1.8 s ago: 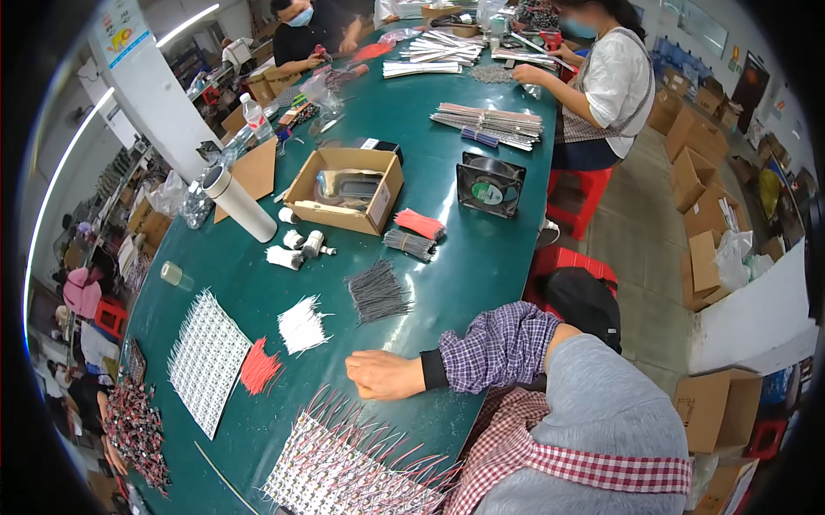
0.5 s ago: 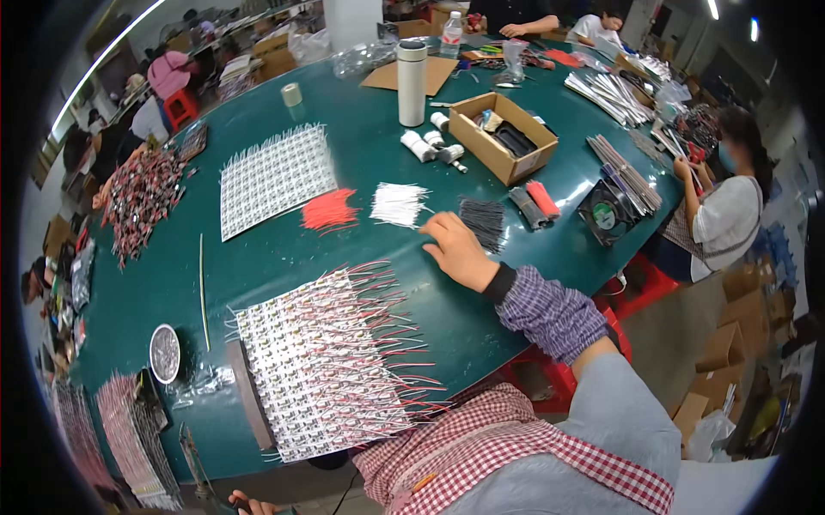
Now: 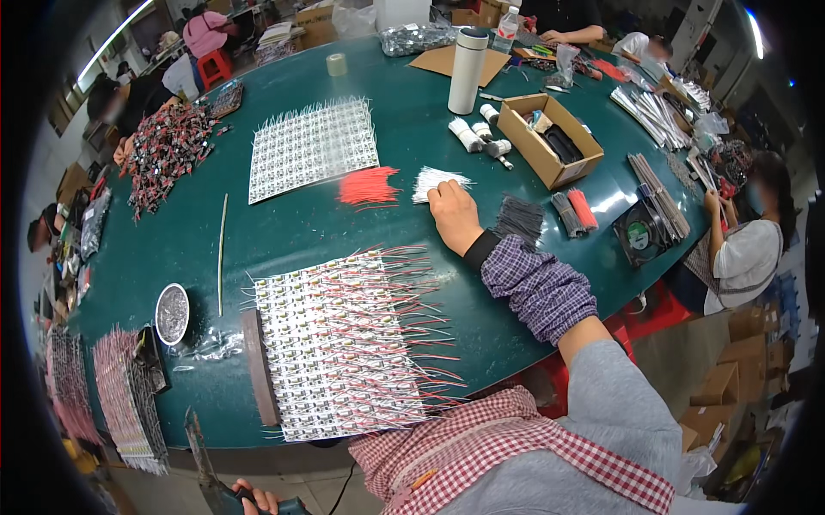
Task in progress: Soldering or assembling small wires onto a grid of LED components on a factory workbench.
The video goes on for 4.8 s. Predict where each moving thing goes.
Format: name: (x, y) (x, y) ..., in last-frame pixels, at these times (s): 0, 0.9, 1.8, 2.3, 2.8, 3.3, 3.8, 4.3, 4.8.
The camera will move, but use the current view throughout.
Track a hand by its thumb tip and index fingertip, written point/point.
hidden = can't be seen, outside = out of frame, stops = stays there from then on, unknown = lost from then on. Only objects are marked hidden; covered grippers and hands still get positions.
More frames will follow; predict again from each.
dark green soldering gun: (215, 491) (197, 448) (197, 420) (190, 407) (190, 400) (189, 400) (194, 393) (198, 408) (217, 446)
left hand: (240, 499)/(236, 483) (230, 476)/(225, 461) (232, 469)/(234, 454) (230, 467)/(229, 451) (233, 464)/(229, 454) (226, 464)/(224, 454) (230, 456)/(231, 445) (231, 459)/(233, 445) (237, 456)/(227, 440)
right hand: (437, 204)/(436, 202) (441, 199)/(437, 196) (410, 226)/(408, 224) (408, 227)/(406, 225) (411, 225)/(407, 225) (401, 226)/(397, 223) (407, 225)/(403, 222) (406, 224)/(404, 221) (368, 254)/(362, 252)

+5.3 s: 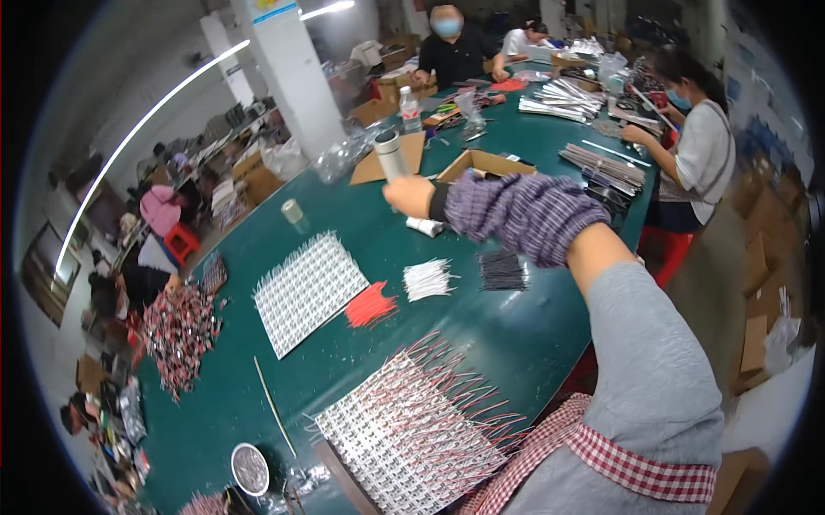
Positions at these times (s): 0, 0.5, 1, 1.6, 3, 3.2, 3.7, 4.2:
dark green soldering gun: (294, 506) (295, 476) (298, 475) (315, 514) (349, 457) stops
left hand: outside outside outside (348, 514)/(317, 502) (369, 460)/(360, 462) (366, 460)/(359, 462) (366, 460)/(361, 462) (371, 465)/(358, 464)
right hand: (395, 213)/(394, 210) (386, 398)/(386, 396) (393, 409)/(393, 407) (384, 392)/(370, 395) unknown

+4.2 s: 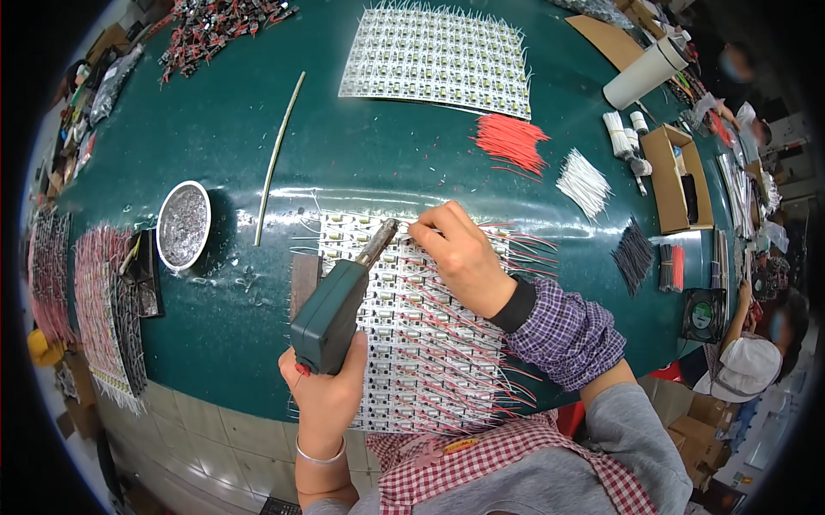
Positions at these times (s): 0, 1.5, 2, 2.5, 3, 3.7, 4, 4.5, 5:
dark green soldering gun: (333, 312) (313, 349) (334, 335) (335, 335) (336, 336) (134, 392) (182, 321) (237, 364) (316, 362)
small bunch of white wires: (407, 225) (408, 241) (405, 247) (405, 245) (405, 244) hidden hidden hidden (406, 263)
left hand: (359, 338)/(342, 322) (343, 371)/(318, 344) (367, 362)/(347, 347) (363, 359)/(351, 352) (358, 356)/(346, 353) (163, 372)/(152, 366) (215, 335)/(201, 327) (277, 375)/(252, 356) (341, 382)/(316, 361)
right hand: (432, 246)/(417, 227) (434, 259)/(420, 240) (430, 265)/(416, 247) (430, 266)/(418, 248) (430, 264)/(418, 248) (423, 269)/(413, 253) (422, 268)/(418, 256) (466, 269)/(457, 258) (433, 280)/(414, 263)

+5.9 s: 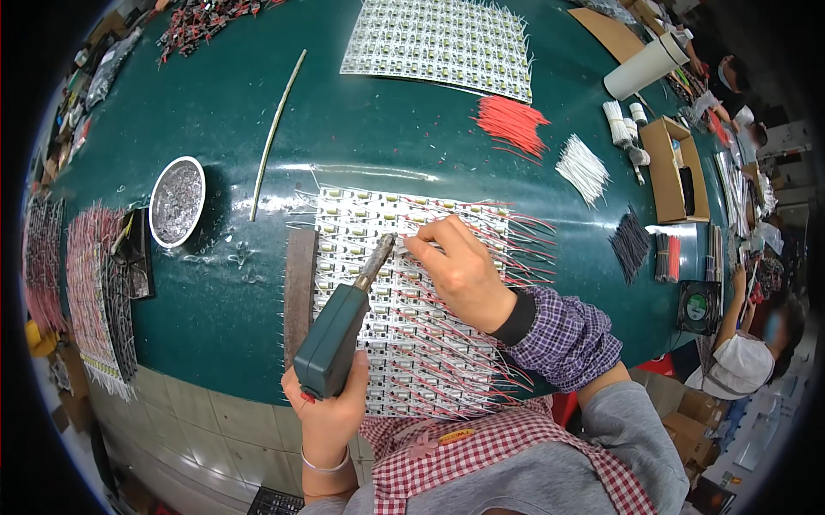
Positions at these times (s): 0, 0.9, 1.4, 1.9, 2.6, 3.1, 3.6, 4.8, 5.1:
dark green soldering gun: (334, 335) (324, 344) (320, 349) (323, 361) (337, 353) (324, 364) (322, 376) (328, 382) (321, 386)
small bunch of white wires: (404, 242) (403, 241) (448, 255) (405, 261) (401, 261) (400, 259) (399, 279) (397, 278) (413, 293)
left hand: (364, 359)/(336, 346) (360, 366)/(333, 350) (345, 364)/(323, 346) (346, 377)/(322, 359) (364, 373)/(340, 362) (348, 381)/(327, 360) (346, 391)/(325, 370) (361, 397)/(336, 384) (355, 399)/(333, 388)
right hand: (429, 261)/(412, 241) (429, 262)/(413, 242) (477, 273)/(459, 252) (431, 278)/(415, 260) (427, 278)/(412, 260) (427, 278)/(412, 260) (429, 299)/(411, 278) (427, 297)/(410, 277) (444, 306)/(427, 287)

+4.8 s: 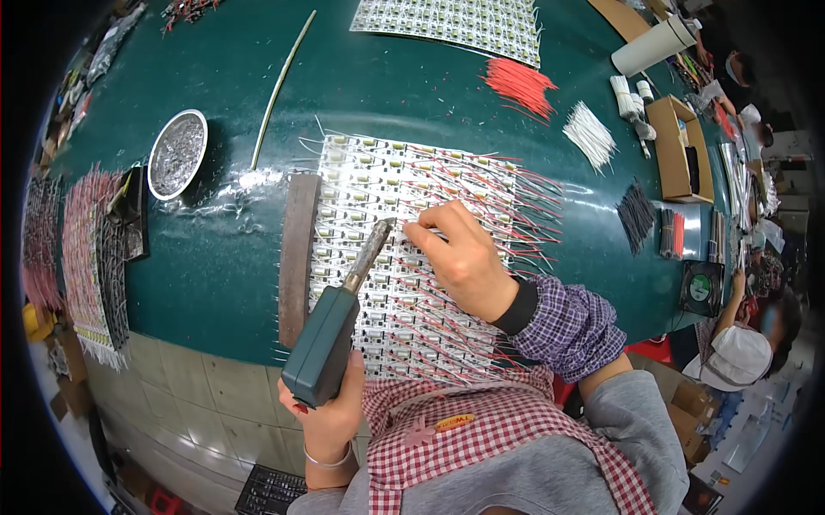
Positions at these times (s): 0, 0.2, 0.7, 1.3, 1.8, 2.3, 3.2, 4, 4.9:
dark green soldering gun: (324, 340) (316, 344) (320, 353) (335, 347) (324, 357) (331, 346) (316, 361) (325, 367) (325, 369)
small bunch of white wires: (401, 228) (417, 244) (400, 246) (400, 250) (399, 247) (402, 248) (412, 254) (398, 267) (398, 267)
left hand: (359, 356)/(332, 342) (352, 358)/(329, 346) (357, 370)/(327, 356) (364, 367)/(332, 348) (357, 372)/(336, 361) (361, 367)/(339, 355) (351, 375)/(329, 362) (351, 381)/(328, 365) (360, 388)/(330, 372)
right hand: (431, 250)/(414, 227) (449, 259)/(432, 236) (431, 267)/(412, 245) (431, 268)/(411, 246) (431, 266)/(412, 246) (431, 266)/(414, 246) (443, 265)/(426, 247) (426, 284)/(409, 267) (423, 283)/(408, 264)

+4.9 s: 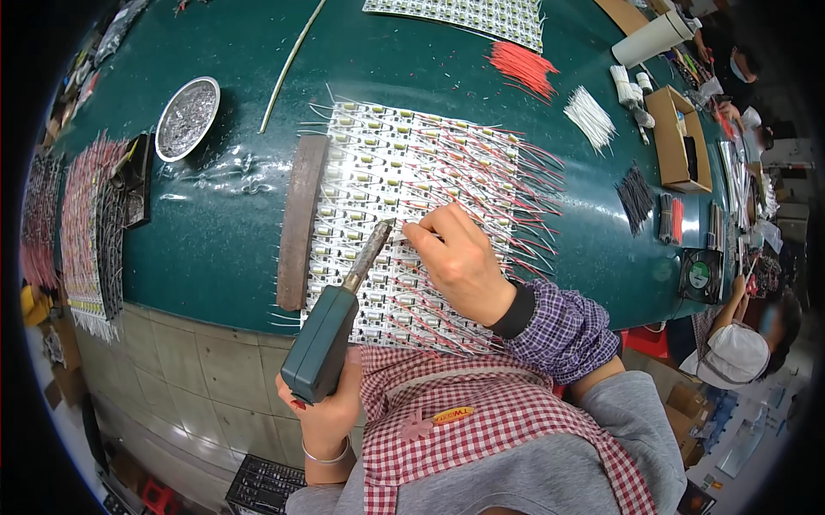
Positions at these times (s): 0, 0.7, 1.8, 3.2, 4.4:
dark green soldering gun: (322, 339) (318, 349) (316, 359) (320, 371) (328, 378)
small bunch of white wires: (401, 230) (400, 251) (400, 249) (397, 264) (392, 285)
left hand: (358, 359)/(327, 342) (343, 364)/(323, 348) (342, 371)/(322, 353) (351, 382)/(331, 370) (356, 393)/(332, 382)
right hand: (426, 249)/(412, 227) (427, 265)/(412, 246) (425, 265)/(411, 247) (423, 282)/(407, 265) (416, 294)/(404, 283)

